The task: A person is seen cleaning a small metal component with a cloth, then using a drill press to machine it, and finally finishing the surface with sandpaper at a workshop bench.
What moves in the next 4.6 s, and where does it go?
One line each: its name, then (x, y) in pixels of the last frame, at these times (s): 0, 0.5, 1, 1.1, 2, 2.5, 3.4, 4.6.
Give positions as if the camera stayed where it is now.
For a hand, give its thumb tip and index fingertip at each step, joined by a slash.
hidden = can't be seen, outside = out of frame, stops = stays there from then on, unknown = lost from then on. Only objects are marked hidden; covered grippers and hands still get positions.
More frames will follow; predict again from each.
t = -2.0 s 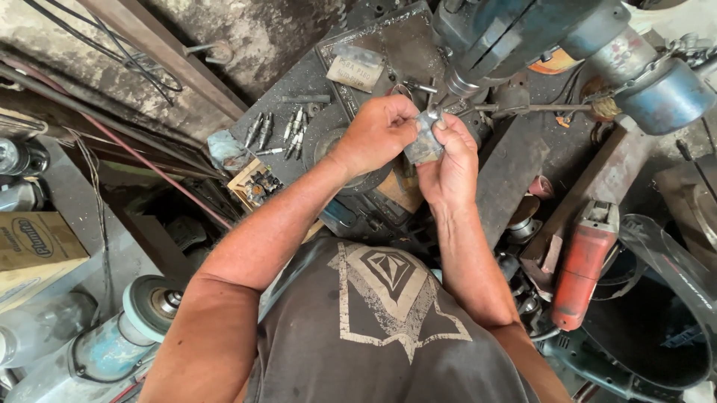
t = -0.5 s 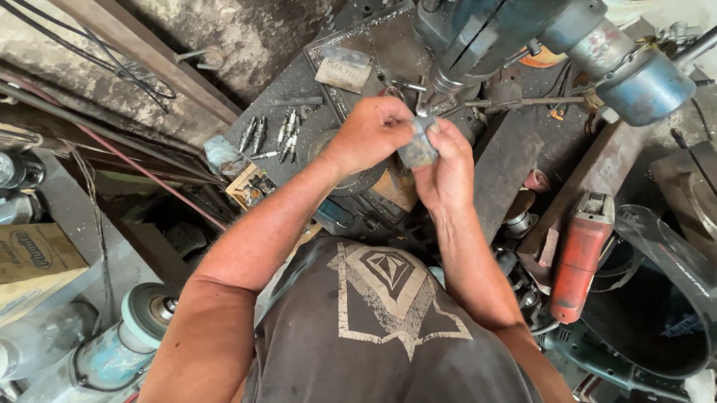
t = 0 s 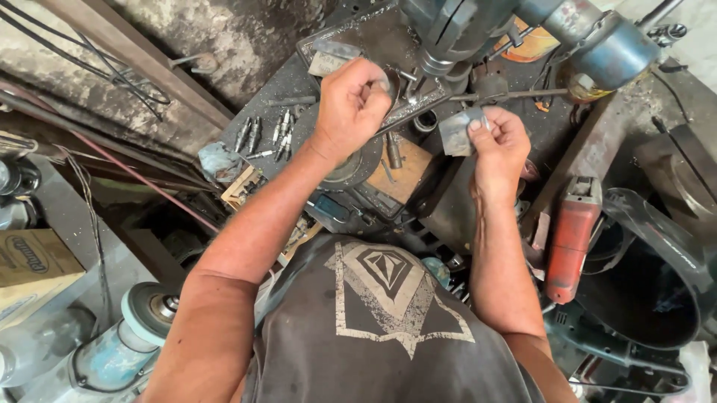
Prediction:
gray sandpaper piece: (459, 132) hidden hidden hidden (406, 46) hidden hidden (409, 47)
left hand: (376, 92)/(382, 98) (353, 111)/(362, 111) (333, 126)/(342, 123) (332, 126)/(343, 123) (310, 142)/(315, 139) (311, 128)/(317, 125) (484, 69)/(470, 55) (374, 132)/(365, 116)
right hand: (472, 122)/(483, 113) (430, 105)/(425, 95) (430, 102)/(423, 96) (431, 101)/(422, 96) (453, 5)/outside (594, 4)/outside (489, 78)/(477, 65) (442, 97)/(438, 95)

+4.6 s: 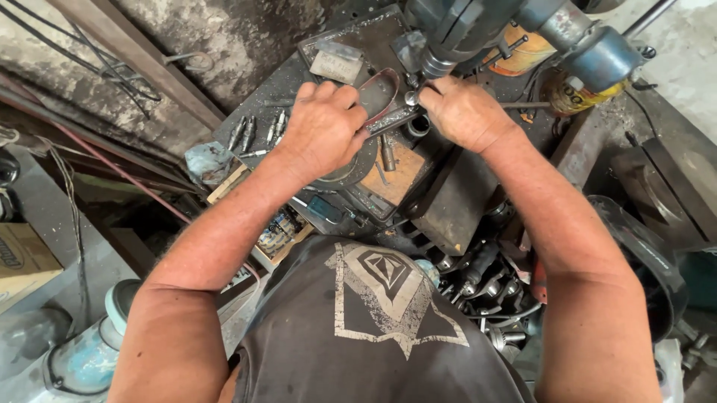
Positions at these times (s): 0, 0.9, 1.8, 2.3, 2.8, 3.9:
steel chuck key: hidden (474, 98) (455, 75) (457, 80) hidden (406, 95)
metal engine valve: (411, 98) hidden hidden hidden (403, 96) (318, 113)
left hand: (368, 132)/(359, 117) (443, 65)/(451, 27) (378, 78)/(404, 73) (414, 92)/(414, 85) (400, 102)/(401, 105) (300, 97)/(318, 100)
right hand: (433, 102)/(429, 100) (473, 99)/(477, 98) (460, 68)/(458, 72) (459, 76)/(466, 77) (436, 94)/(438, 84) (413, 157)/(405, 147)

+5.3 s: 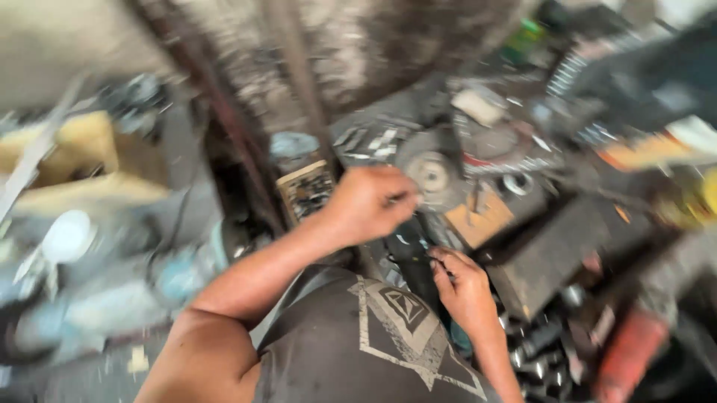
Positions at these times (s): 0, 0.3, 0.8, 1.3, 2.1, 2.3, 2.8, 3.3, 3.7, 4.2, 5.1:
metal engine valve: (397, 198) (441, 209) hidden hidden hidden hidden hidden hidden hidden hidden hidden
metal engine valve: hidden hidden (236, 38) (236, 38) (288, 180) (328, 313) (379, 280) (419, 254) (445, 237) hidden hidden
thin dark metal rod: (444, 268) (491, 207) (490, 214) (456, 240) (378, 300) (351, 321) (414, 312) (469, 305) (487, 265) (571, 163) (546, 164)
left hand: (420, 196)/(416, 199) (454, 215)/(453, 211) (345, 163)/(339, 170) (265, 73)/(202, 80) (272, 197)/(278, 225) (333, 309)/(341, 309) (381, 333)/(362, 333) (439, 278)/(424, 284) (440, 243)/(429, 251) (399, 191)/(415, 191) (495, 69)/(502, 65)
right hand: (436, 261)/(430, 253) (483, 212)/(475, 201) (493, 220)/(484, 210) (497, 277)/(490, 268) (408, 293)/(405, 272) (340, 324)/(345, 279) (375, 360)/(368, 343) (449, 279)/(451, 278) (459, 239)/(461, 239) (565, 148)/(560, 143) (542, 158)/(541, 167)

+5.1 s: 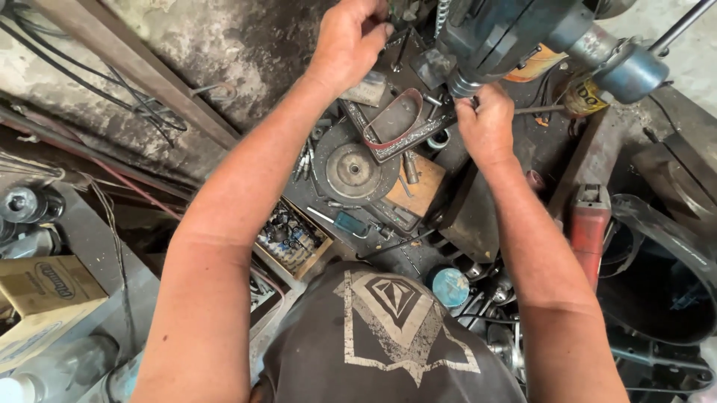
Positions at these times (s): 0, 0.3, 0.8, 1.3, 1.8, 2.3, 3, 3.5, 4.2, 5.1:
red sanding belt loop: (394, 119) (394, 119) (394, 119) (394, 119) (394, 119) (394, 119) (394, 119) (401, 137) (411, 164) (437, 153)
thin dark metal rod: (475, 103) (487, 114) (461, 124) (464, 117) (468, 120) (538, 83) (658, 19) (523, 138) (442, 170) (461, 136)
left hand: (388, 29)/(393, 23) (390, 48)/(393, 38) (375, 46)/(379, 0) (462, 103)/(476, 83) (487, 89)/(476, 89) (478, 99)/(479, 73) (484, 80)/(477, 71) (449, 105)/(420, 69) (433, 213)/(428, 203) (422, 123)/(427, 134)
right hand: (469, 99)/(471, 108) (472, 107)/(465, 111) (442, 118)/(438, 118) (447, 108)/(448, 117) (447, 103)/(449, 122) (546, 68)/(522, 78) (595, 51)/(590, 34) (485, 133)/(478, 127) (424, 155)/(413, 158) (433, 124)/(426, 145)

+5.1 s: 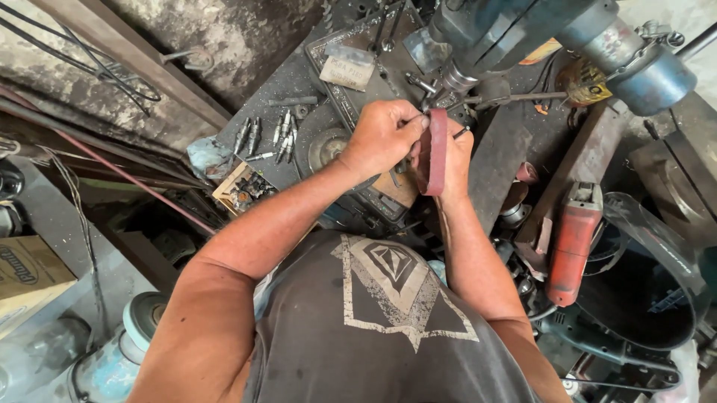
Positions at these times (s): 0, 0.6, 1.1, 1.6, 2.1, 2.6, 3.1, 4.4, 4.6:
red sanding belt loop: (435, 152) (435, 151) (434, 151) (426, 166) (420, 147) (417, 144) stops
thin dark metal rod: (460, 132) (462, 131) (461, 130) (442, 146) (447, 129) (447, 132) (447, 132) (450, 127) (449, 125)
left hand: (420, 116)/(425, 129) (422, 118)/(424, 134) (422, 117)/(425, 133) (427, 128)/(423, 132) (421, 105)/(423, 115) (415, 105)/(419, 115) stops
right hand: (432, 117)/(422, 139) (428, 116)/(422, 138) (425, 115)/(422, 135) (425, 134)/(421, 152) (428, 113)/(425, 138) stops

